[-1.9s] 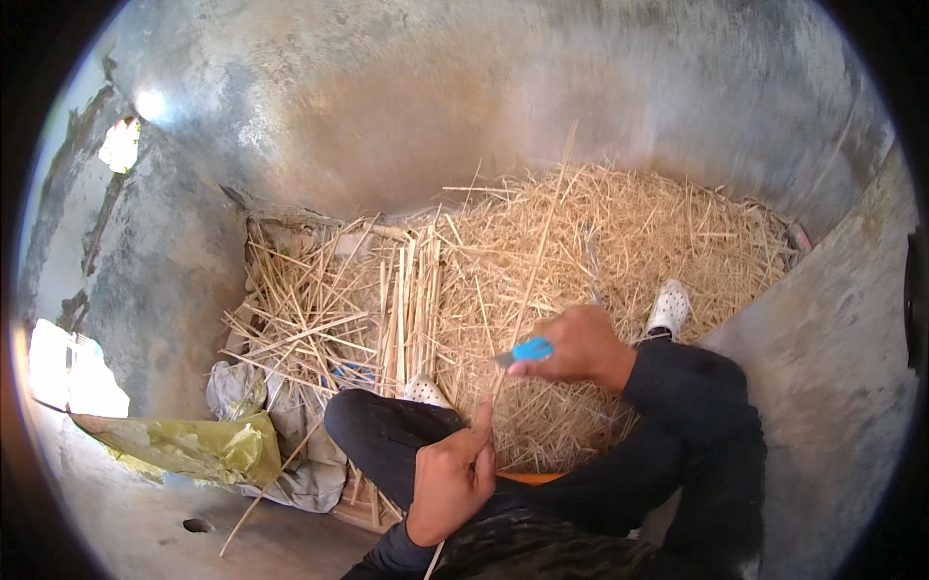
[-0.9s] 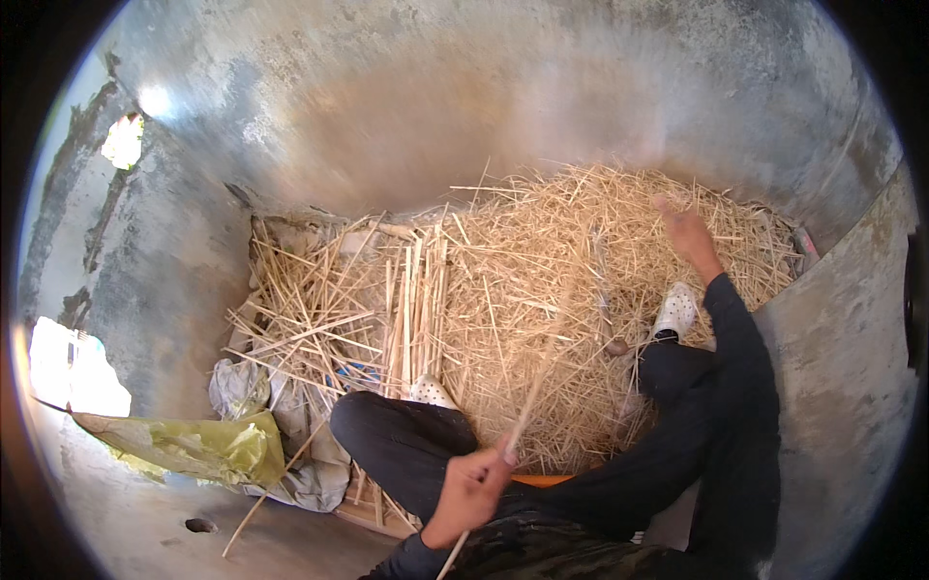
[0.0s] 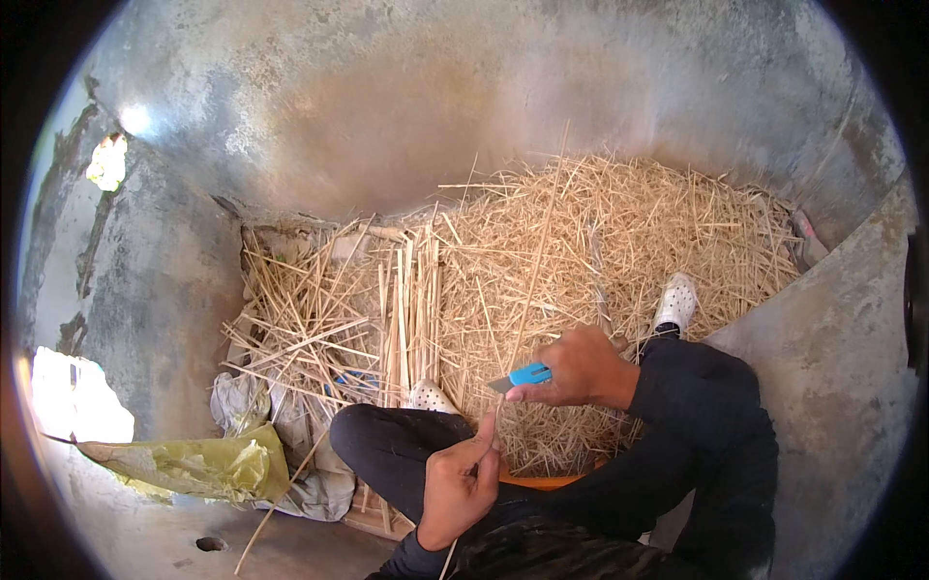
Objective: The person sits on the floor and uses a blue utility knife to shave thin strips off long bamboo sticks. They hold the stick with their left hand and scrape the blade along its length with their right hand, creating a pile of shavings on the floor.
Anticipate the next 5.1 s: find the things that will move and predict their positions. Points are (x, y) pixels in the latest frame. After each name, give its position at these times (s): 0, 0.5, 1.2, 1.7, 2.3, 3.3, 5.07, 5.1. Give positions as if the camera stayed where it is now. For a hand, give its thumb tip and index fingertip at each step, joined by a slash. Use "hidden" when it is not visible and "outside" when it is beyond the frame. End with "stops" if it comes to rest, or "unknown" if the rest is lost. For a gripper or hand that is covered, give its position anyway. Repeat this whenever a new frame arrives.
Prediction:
blue utility knife: (528, 376) (570, 280) (582, 262) (704, 205) (540, 357) (549, 323) (565, 285) (567, 276)
narrow bamboo strip: (518, 345) (527, 336) (534, 366) (566, 376) (524, 341) (521, 348) (529, 347) (532, 349)
left hand: (492, 447)/(492, 413) (497, 449)/(499, 414) (498, 474)/(502, 440) (515, 487)/(518, 453) (504, 454)/(503, 424) (494, 467)/(494, 434) (509, 458)/(508, 427) (511, 461)/(510, 430)
right hand: (518, 392)/(563, 363) (543, 311)/(588, 313) (559, 271)/(596, 281) (684, 179)/(696, 222) (525, 385)/(573, 361) (528, 352)/(571, 334) (535, 338)/(578, 324) (538, 317)/(581, 311)

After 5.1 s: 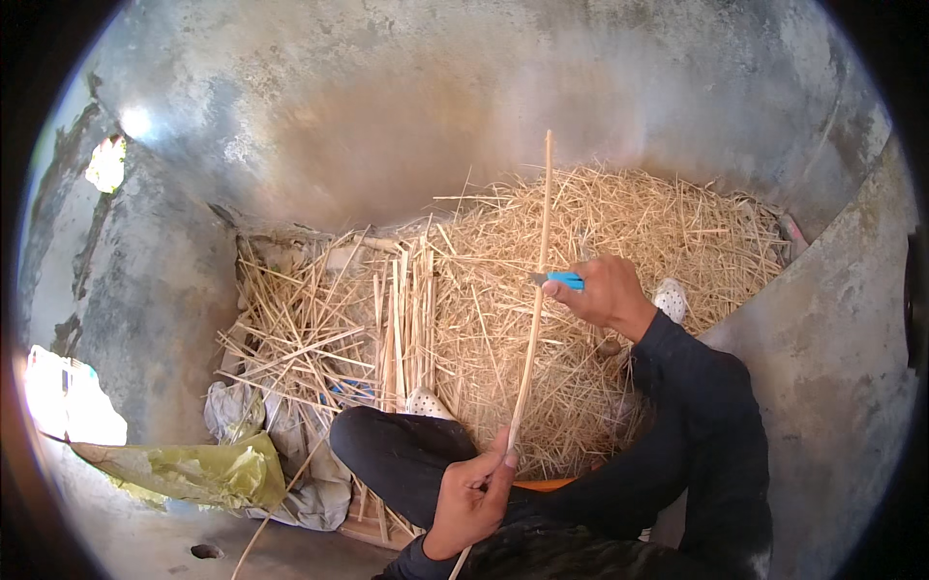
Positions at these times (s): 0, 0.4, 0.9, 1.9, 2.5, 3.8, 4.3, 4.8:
blue utility knife: (563, 280) (552, 324) (581, 260) (622, 263) (525, 382) (537, 378) (693, 179) (547, 354)
narrow bamboo strip: (531, 348) (524, 339) (536, 349) (466, 328) (494, 379) (508, 389) (555, 385) (519, 367)
left hand: (514, 457)/(512, 428) (497, 461)/(498, 422) (506, 479)/(508, 441) (458, 436)/(465, 404) (473, 445)/(503, 424) (489, 476)/(506, 455) (508, 503)/(520, 477) (509, 442)/(506, 414)
right hand: (537, 319)/(577, 315) (535, 342)/(578, 322) (562, 269)/(601, 275) (597, 251)/(629, 278) (504, 394)/(550, 369) (520, 382)/(564, 367) (678, 153)/(694, 194) (530, 371)/(553, 355)

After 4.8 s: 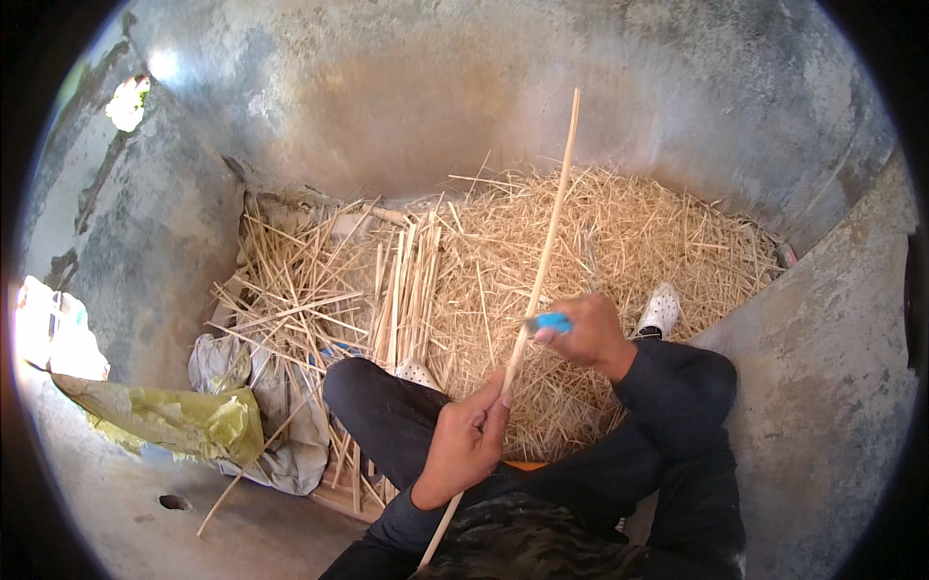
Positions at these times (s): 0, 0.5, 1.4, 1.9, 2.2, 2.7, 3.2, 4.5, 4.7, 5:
blue utility knife: (550, 322) (566, 260) (614, 192) (593, 251) (562, 281) (562, 294) (661, 206) (550, 297) (556, 287) (614, 225)
narrow bamboo strip: (525, 326) (527, 334) (538, 346) (488, 331) (516, 339) (526, 337) (571, 374) (509, 355) (523, 357) (554, 380)
left hand: (509, 398)/(507, 372) (503, 418)/(508, 394) (482, 473)/(494, 455) (476, 407)/(479, 383) (498, 415)/(502, 388) (507, 430)/(511, 401) (511, 487)/(517, 460) (494, 418)/(490, 389) (501, 438)/(498, 408) (519, 461)/(519, 429)
right hand: (534, 333)/(554, 326) (536, 284)/(570, 287) (594, 192)/(624, 217) (575, 249)/(586, 267) (539, 298)/(571, 300) (539, 323)/(582, 303) (643, 185)/(660, 225) (534, 314)/(569, 312) (534, 306)/(564, 306) (597, 213)/(618, 246)

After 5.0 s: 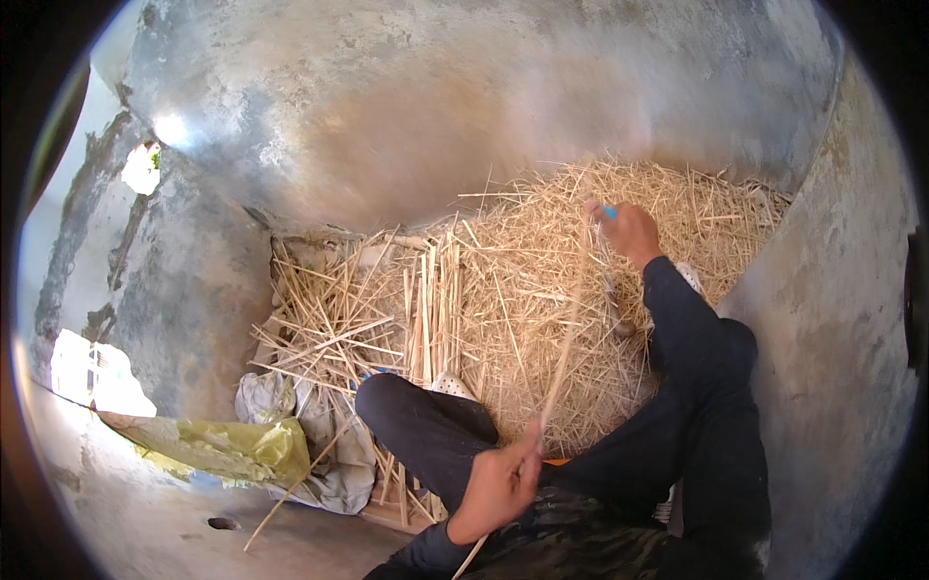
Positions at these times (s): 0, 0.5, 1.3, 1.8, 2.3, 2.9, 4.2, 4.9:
blue utility knife: (610, 213) (540, 298) (552, 262) (603, 211) (674, 205) (615, 259) (550, 383) (595, 360)
narrow bamboo strip: (562, 370) (505, 340) (518, 361) (565, 382) (533, 363) (290, 272) (430, 334) hidden
left hand: (535, 452)/(534, 421) (490, 399)/(498, 368) (512, 429)/(509, 393) (537, 475)/(538, 436) (511, 448)/(514, 414) (295, 290)/(284, 272) (437, 383)/(430, 390) (445, 386)/(436, 383)
right hand: (590, 205)/(619, 234) (522, 311)/(565, 308) (530, 272)/(570, 276) (582, 204)/(614, 233) (658, 187)/(677, 219) (594, 256)/(633, 269) (537, 382)/(546, 394) (584, 367)/(610, 372)

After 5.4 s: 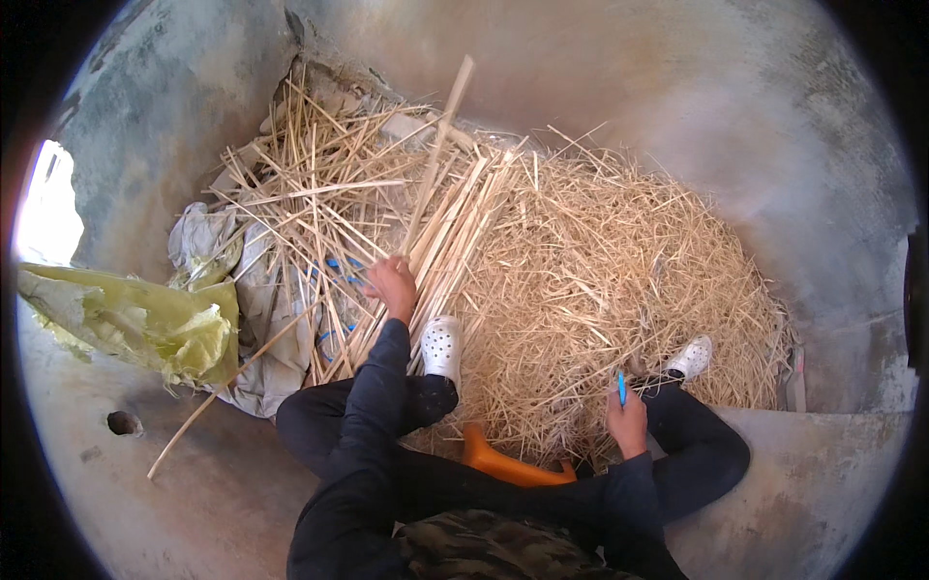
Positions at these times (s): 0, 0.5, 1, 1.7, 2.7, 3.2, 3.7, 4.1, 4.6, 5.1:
blue utility knife: (621, 387) (622, 380) (738, 432) (837, 311) (664, 279) (683, 271) (687, 270) (751, 271) (713, 289) (708, 268)
wide bamboo strip: (421, 203) (417, 151) (610, 289) (707, 262) (631, 285) (653, 300) (647, 324) (630, 403) (646, 370) (653, 388)
left hand: (404, 263)/(400, 260) (439, 121)/(447, 109) (580, 397)/(587, 370) (640, 420)/(641, 383) (663, 299)/(659, 299) (662, 328)/(659, 331) (646, 362)/(645, 363) (584, 459)/(588, 453) (615, 448)/(617, 440) (599, 479)/(603, 470)
right hand: (615, 389)/(616, 394) (613, 380)/(613, 385) (725, 436)/(714, 428) (824, 296)/(807, 310) (654, 283)/(666, 296) (673, 276)/(684, 294) (674, 277)/(697, 287) (724, 251)/(718, 280) (709, 296)/(706, 313) (695, 275)/(697, 293)

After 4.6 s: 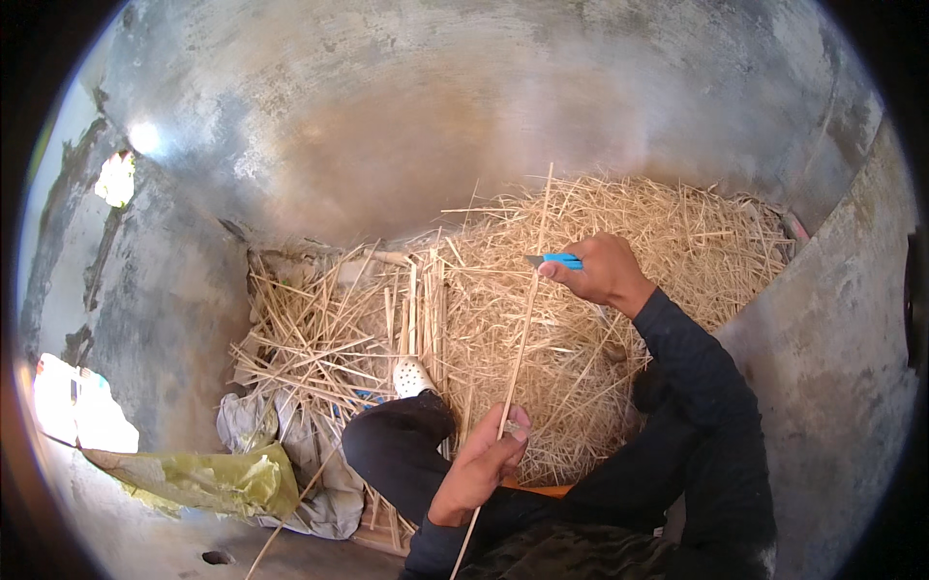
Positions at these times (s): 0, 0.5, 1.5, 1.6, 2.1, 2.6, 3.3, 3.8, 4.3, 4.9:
blue utility knife: (560, 261) (565, 243) (549, 256) (545, 254) (607, 183) (610, 183) (519, 322) (522, 304) (649, 187) (523, 345)
wide bamboo strip: (517, 362) (525, 374) (365, 212) (413, 222) (529, 236) (539, 256) (506, 295) (497, 293) (563, 355) (484, 312)
left hand: (522, 435)/(525, 428) (528, 465)/(531, 457) (365, 196)/(379, 196) (404, 208)/(415, 210) (568, 467)/(571, 408) (502, 347)/(511, 361) (501, 341)/(504, 348) (494, 362)/(490, 369) (497, 503)/(499, 473) (488, 386)/(497, 362)
right hand: (543, 273)/(585, 280) (545, 261)/(583, 267) (524, 264)/(564, 282) (517, 265)/(545, 283) (583, 174)/(583, 203) (593, 180)/(604, 207) (499, 337)/(546, 325) (505, 320)/(545, 314) (628, 179)/(657, 208) (510, 367)/(550, 345)

